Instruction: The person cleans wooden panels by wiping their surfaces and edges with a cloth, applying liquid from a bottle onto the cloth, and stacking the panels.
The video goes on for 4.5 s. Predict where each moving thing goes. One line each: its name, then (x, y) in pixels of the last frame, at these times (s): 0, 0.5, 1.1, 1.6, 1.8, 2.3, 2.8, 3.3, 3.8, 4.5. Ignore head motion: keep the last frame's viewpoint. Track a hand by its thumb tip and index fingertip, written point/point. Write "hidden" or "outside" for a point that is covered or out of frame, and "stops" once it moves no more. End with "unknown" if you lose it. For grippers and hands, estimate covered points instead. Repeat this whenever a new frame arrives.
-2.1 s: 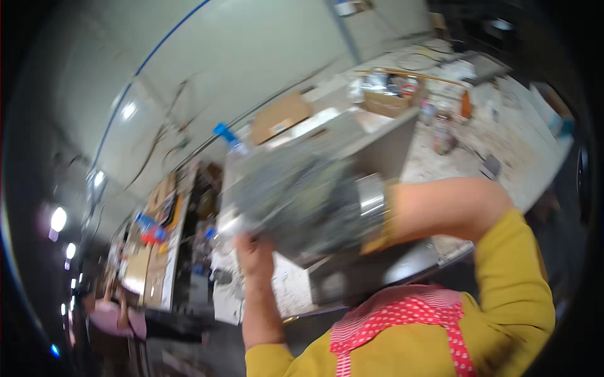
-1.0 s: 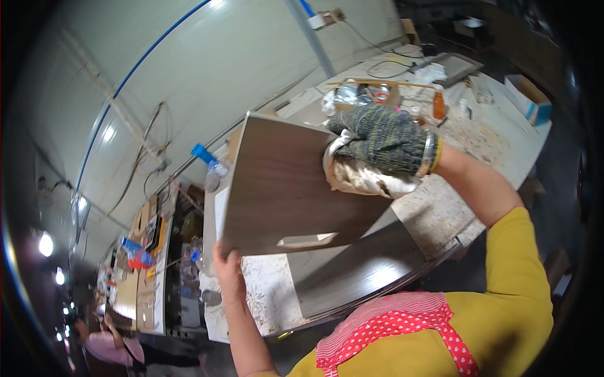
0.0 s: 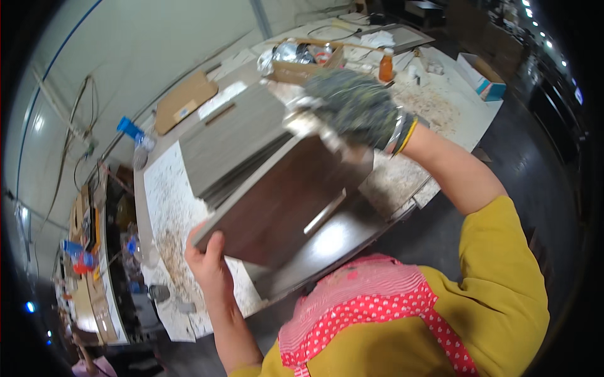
white stained cloth: (313, 124) (372, 66) (366, 144) (358, 167) (369, 189) (402, 170) (393, 178) (380, 176) (368, 173) (378, 172)
gray wooden panel with slot: (288, 203) (297, 180) (322, 160) (319, 155) (309, 160) (270, 146) (306, 209) (314, 210) (301, 212) (301, 212)
left hand: (215, 236)/(204, 223) (212, 236)/(199, 223) (284, 164)/(271, 156) (280, 164)/(267, 152) (284, 160)/(269, 152) (223, 135)/(215, 126) (304, 240)/(307, 227) (282, 238)/(257, 226) (264, 251)/(239, 251) (267, 257)/(244, 251)
right hand: (314, 125)/(294, 108) (374, 56)/(369, 48) (365, 138)/(366, 112) (357, 155)/(353, 138) (364, 187)/(361, 166) (404, 187)/(387, 150) (389, 168)/(385, 157) (366, 161)/(359, 157) (350, 162)/(345, 155) (363, 159)/(359, 152)

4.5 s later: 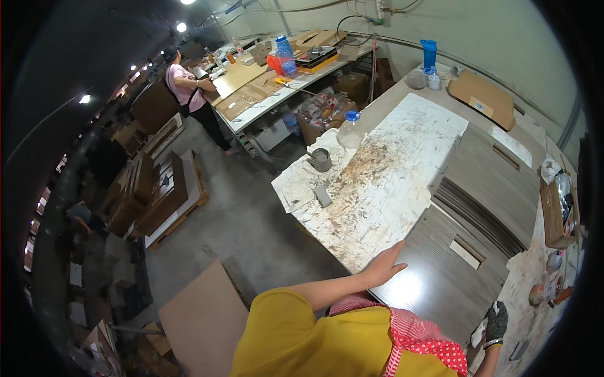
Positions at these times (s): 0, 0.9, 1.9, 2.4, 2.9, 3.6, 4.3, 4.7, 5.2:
white stained cloth: (481, 330) (521, 273) outside (493, 318) (464, 300) (508, 321) (537, 247) (504, 278) (508, 286)
gray wooden panel with slot: (494, 179) (498, 185) (482, 272) (474, 277) (472, 279) (485, 277) (485, 286) (485, 277) (483, 275)
left hand: (404, 264)/(402, 239) (468, 175)/(459, 163) (448, 249)/(450, 244) (454, 249)/(458, 250) (455, 258)/(458, 241) (458, 274)/(461, 257) (458, 285)/(464, 266) (456, 277)/(459, 256) (455, 276)/(460, 253)
right hand: (493, 312)/(498, 305) (532, 248)/(530, 244) (497, 358)/(504, 347) (481, 328)/(491, 315) (445, 325)/(456, 307) (513, 312)/(523, 298) (536, 243)/(542, 227) (484, 298)/(495, 284) (490, 304)/(498, 288)

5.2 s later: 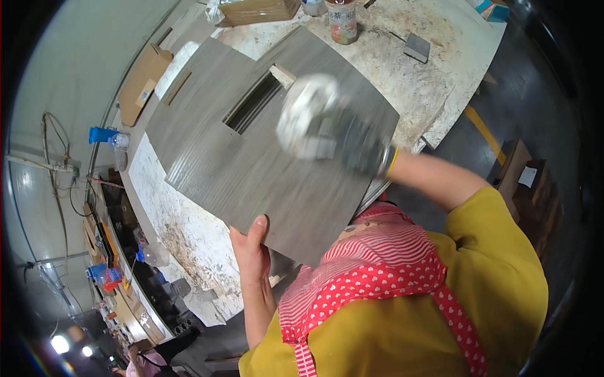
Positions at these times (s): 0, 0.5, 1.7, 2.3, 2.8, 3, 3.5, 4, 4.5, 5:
white stained cloth: (304, 113) (300, 28) (168, 205) (183, 194) (406, 90) (399, 103) (397, 86) (392, 116) (389, 122) outside
gray wooden panel with slot: (281, 156) (286, 150) (286, 213) (270, 193) (288, 143) (279, 138) (260, 165) (280, 167) (286, 169) (174, 216)
left hand: (263, 219)/(245, 198) (271, 227)/(246, 202) (218, 239)/(200, 213) (214, 224)/(195, 200) (192, 223)/(176, 195) (184, 218)/(173, 194) (203, 273)/(184, 264) (202, 275)/(184, 256) (352, 146)/(328, 102) (167, 276)/(143, 265)
right hand: (321, 145)/(304, 130) (308, 59)/(298, 42) (271, 193)/(233, 189) (244, 198)/(183, 183) (396, 65)/(393, 57) (377, 82)/(376, 70) (370, 74)/(364, 53) (379, 97)/(381, 95) (365, 109)/(369, 93) (328, 5)/outside

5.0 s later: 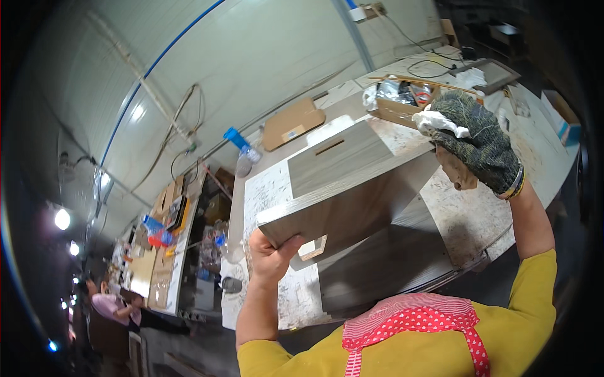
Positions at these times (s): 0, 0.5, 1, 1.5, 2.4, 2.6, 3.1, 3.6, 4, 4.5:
white stained cloth: (444, 137) (308, 163) (362, 111) (375, 144) (376, 171) (350, 193) (312, 202) (426, 157) (414, 137) (267, 234)
gray wooden panel with slot: (354, 203) (362, 178) (319, 217) (321, 207) (307, 206) (302, 231) (327, 230) (345, 219) (344, 215) (358, 203)
left hand: (304, 238)/(298, 222) (276, 245)/(271, 229) (255, 253)/(248, 236) (254, 248)/(247, 232) (244, 232)/(211, 207) (265, 238)/(254, 220) (267, 240)/(259, 227) (264, 242)/(255, 230) (264, 239)/(252, 225) (276, 235)/(267, 220)
right hand: (445, 145)/(435, 116) (292, 230)/(273, 219) (322, 150)/(317, 139) (377, 132)/(371, 106) (385, 187)/(367, 164) (367, 206)/(344, 178) (336, 203)/(311, 188) (425, 164)/(415, 144) (426, 143)/(412, 116) (296, 235)/(269, 219)

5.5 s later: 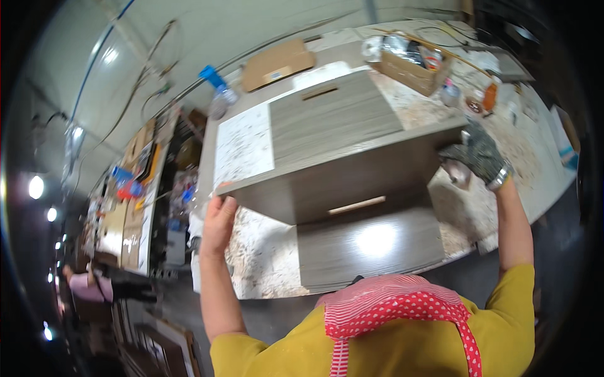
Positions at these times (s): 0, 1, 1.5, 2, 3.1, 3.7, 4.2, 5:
white stained cloth: (457, 170) (462, 188) (461, 186) (457, 187) (456, 189) (454, 193) (455, 193) (453, 187)
gray wooden panel with slot: (344, 177) (350, 181) (351, 182) (358, 178) (362, 169) stops
left hand: (231, 199)/(233, 184) (248, 178)/(249, 179) (248, 179)/(247, 181) (247, 181)/(238, 186) (431, 136)/(419, 151) (426, 138)/(418, 144) (429, 140)/(421, 144) (386, 149)/(376, 133)
right hand: (455, 157)/(444, 154) (450, 175)/(456, 146) (452, 172)/(458, 141) (453, 175)/(439, 164) (436, 172)/(444, 147) (434, 175)/(442, 148) (435, 173)/(444, 146) (433, 167)/(444, 137)

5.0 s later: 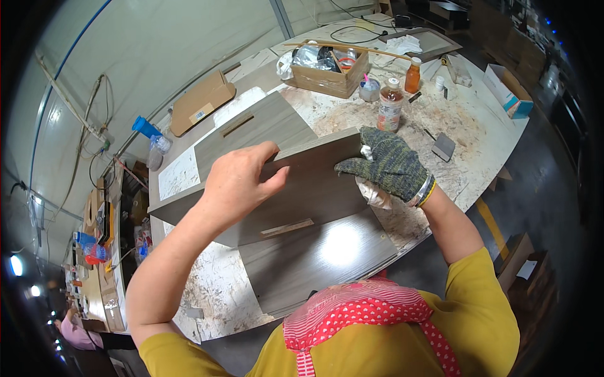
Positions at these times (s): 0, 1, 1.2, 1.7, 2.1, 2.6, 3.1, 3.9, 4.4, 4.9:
white stained cloth: (374, 188) (384, 189) (389, 184) (397, 221) (391, 230) (331, 237) (343, 207) (236, 231) (238, 239) (327, 226)
gray wooden panel with slot: (278, 196) (275, 201) (296, 224) (323, 250) (311, 246) stops
left hand: (284, 174)/(272, 160) (258, 211)/(245, 192) (278, 254)/(272, 240) (310, 300)/(322, 278) (323, 297)/(336, 278) (297, 261)/(291, 239) (299, 270)/(296, 248) (249, 262)/(243, 253) (244, 259)/(243, 249) (244, 262)/(240, 252)
right hand: (343, 175)/(353, 140) (368, 182)/(360, 159) (395, 199)/(383, 180) (410, 236)/(386, 217) (389, 236)/(381, 222) (338, 255)/(325, 249) (353, 222)/(342, 214) (248, 240)/(239, 238) (250, 253)/(243, 250) (343, 252)/(329, 242)

